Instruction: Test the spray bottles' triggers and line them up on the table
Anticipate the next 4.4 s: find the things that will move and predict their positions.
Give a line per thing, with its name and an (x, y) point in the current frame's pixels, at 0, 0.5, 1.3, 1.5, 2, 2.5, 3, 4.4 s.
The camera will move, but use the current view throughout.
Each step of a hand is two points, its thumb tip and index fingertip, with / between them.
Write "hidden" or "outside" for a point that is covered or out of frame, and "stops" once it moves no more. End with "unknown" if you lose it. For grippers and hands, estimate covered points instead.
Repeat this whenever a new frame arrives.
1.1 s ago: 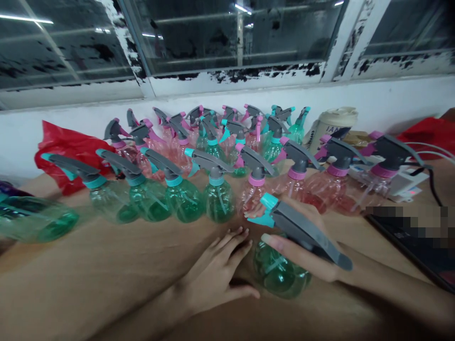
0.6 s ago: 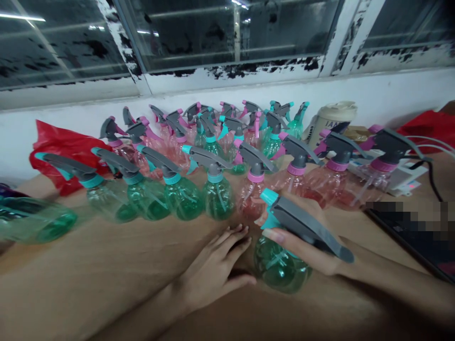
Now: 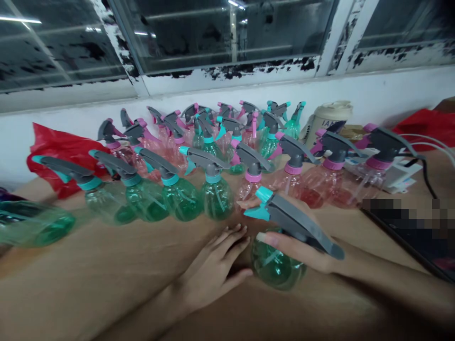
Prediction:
right hand: (261, 241)/(253, 219) (260, 234)/(249, 223) (257, 236)/(253, 228) (258, 237)/(245, 215) (258, 232)/(245, 218) (258, 227)/(262, 233) (261, 232)/(265, 230) (261, 231)/(272, 235)

